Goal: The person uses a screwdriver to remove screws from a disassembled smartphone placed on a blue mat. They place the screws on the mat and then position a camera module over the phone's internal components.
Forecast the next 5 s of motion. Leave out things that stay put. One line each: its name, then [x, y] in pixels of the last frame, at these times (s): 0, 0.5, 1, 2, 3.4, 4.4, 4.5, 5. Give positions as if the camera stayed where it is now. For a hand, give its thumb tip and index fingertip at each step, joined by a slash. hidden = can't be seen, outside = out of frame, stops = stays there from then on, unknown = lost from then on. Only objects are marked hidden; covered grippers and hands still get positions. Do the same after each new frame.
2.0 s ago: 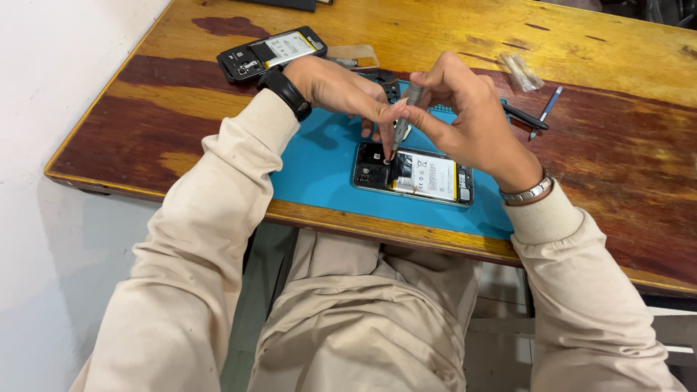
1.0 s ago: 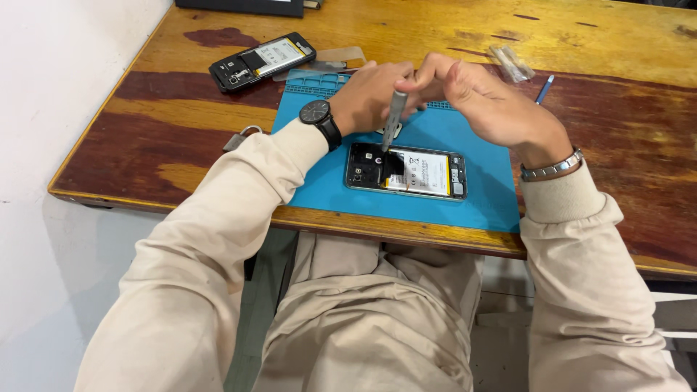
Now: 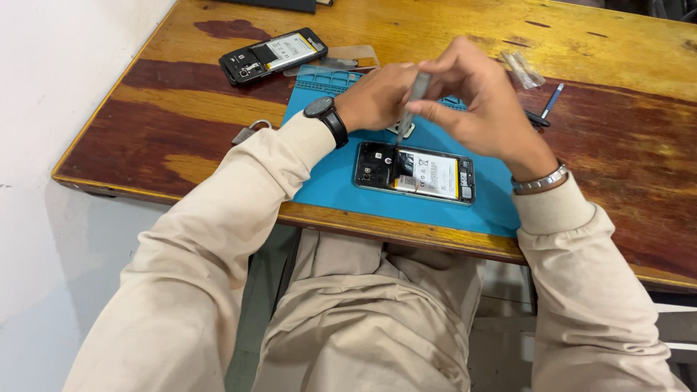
silver precision screwdriver: [412, 107] [498, 27] [485, 31] [483, 34] [436, 94] [400, 139] [401, 139] [397, 144]
left hand: [415, 103]/[417, 89] [426, 59]/[424, 81] [422, 51]/[426, 74] [424, 52]/[425, 72] [398, 125]/[391, 151] [389, 104]/[380, 127] [388, 82]/[376, 105] [388, 111]/[388, 107]
right hand: [415, 107]/[432, 77] [504, 19]/outside [492, 29]/[527, 18] [496, 29]/[537, 28] [445, 84]/[477, 57] [419, 137]/[425, 117] [430, 136]/[424, 117] [425, 139]/[418, 128]

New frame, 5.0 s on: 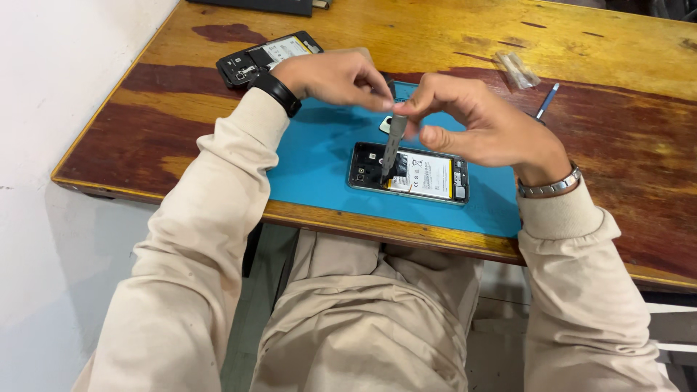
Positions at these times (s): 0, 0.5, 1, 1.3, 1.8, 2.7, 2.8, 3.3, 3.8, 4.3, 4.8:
silver precision screwdriver: [393, 144] [392, 149] [389, 149] [389, 151] [398, 145] [430, 112] [430, 112] [430, 112] [430, 111] [437, 103] [446, 114]
pale green camera module cover: [388, 124] [384, 130] [381, 135] [380, 137] [388, 113] [381, 191] [381, 190] [376, 187] [383, 172] [372, 173] [381, 161]
left hand: [386, 111]/[387, 107] [381, 139]/[385, 121] [383, 138]/[375, 113] [384, 140]/[383, 117] [380, 123]/[387, 107] [376, 200]/[373, 180] [377, 200]/[378, 181] [370, 208]/[383, 182] [379, 175]/[383, 163] [381, 171]/[378, 162] [383, 155]/[384, 152]
right hand: [420, 139]/[414, 128] [433, 154]/[408, 130] [422, 152]/[406, 128] [422, 152]/[411, 129] [401, 143]/[408, 113] [429, 102]/[447, 73] [429, 102]/[448, 75] [429, 102]/[446, 75] [429, 99]/[447, 72] [436, 89]/[455, 64] [433, 91]/[442, 70]

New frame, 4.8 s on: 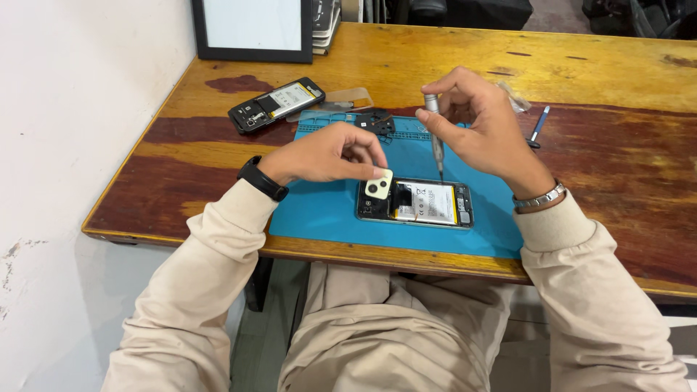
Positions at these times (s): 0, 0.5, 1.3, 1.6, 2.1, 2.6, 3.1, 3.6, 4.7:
silver precision screwdriver: [436, 135] [437, 137] [437, 134] [437, 135] [436, 134] [423, 110] [431, 120] [424, 161] [405, 170]
pale green camera module cover: [378, 183] [378, 182] [374, 203] [374, 206] [377, 206] [371, 207] [378, 206] [378, 206] [369, 199]
black plastic motherboard cover: [375, 122] [375, 122] [375, 122] [375, 122] [375, 122] [375, 122] [371, 123] [372, 123] [330, 95]
left hand: [380, 177]/[381, 174] [372, 189]/[387, 172] [366, 225]/[370, 193] [370, 220]/[371, 197] [373, 218]/[368, 201] [370, 219]/[377, 201] [384, 133]/[373, 118] [373, 140]/[367, 124] [338, 113]/[321, 98]
right hand: [421, 115]/[427, 96] [421, 114]/[428, 96] [423, 111]/[430, 91] [422, 112]/[428, 93] [421, 112]/[426, 95] [420, 115]/[410, 104] [430, 125]/[423, 113] [407, 196]/[414, 174] [396, 221]/[395, 170]

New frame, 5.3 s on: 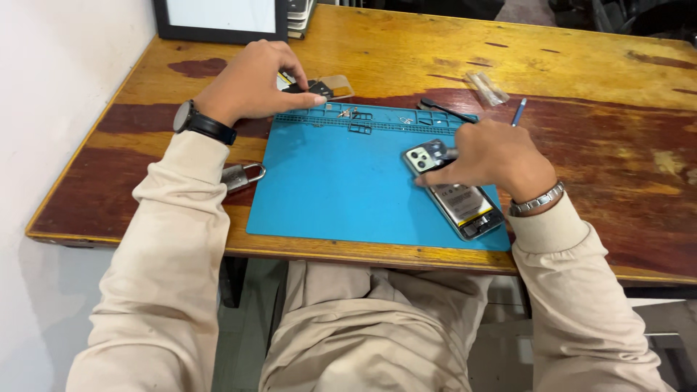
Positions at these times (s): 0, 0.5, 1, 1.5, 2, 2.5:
silver precision screwdriver: [449, 155] [502, 156] [555, 157] [478, 125] hidden hidden
opened smartphone under repair: [453, 191] [516, 207] [534, 211] stops
pale green camera module cover: [420, 159] [497, 170] [524, 178] stops
black plastic motherboard cover: [311, 89] [298, 75] [252, 54] hidden hidden hidden
black smartphone with exposed battery: [283, 82] [283, 82] [283, 82] [283, 82] [249, 102] [249, 104]
thin blue pen-like tool: [518, 113] [514, 131] [492, 133] stops
left hand: [318, 104]/[298, 90] [312, 90]/[289, 76] [268, 69]/[243, 64] [240, 85]/[204, 64] [262, 118]/[245, 83] [258, 116]/[239, 83]
right hand: [423, 189]/[477, 172] [489, 191]/[540, 201] [509, 169]/[571, 177] [452, 132]/[478, 119] [480, 118]/[494, 115] [487, 113]/[502, 111]

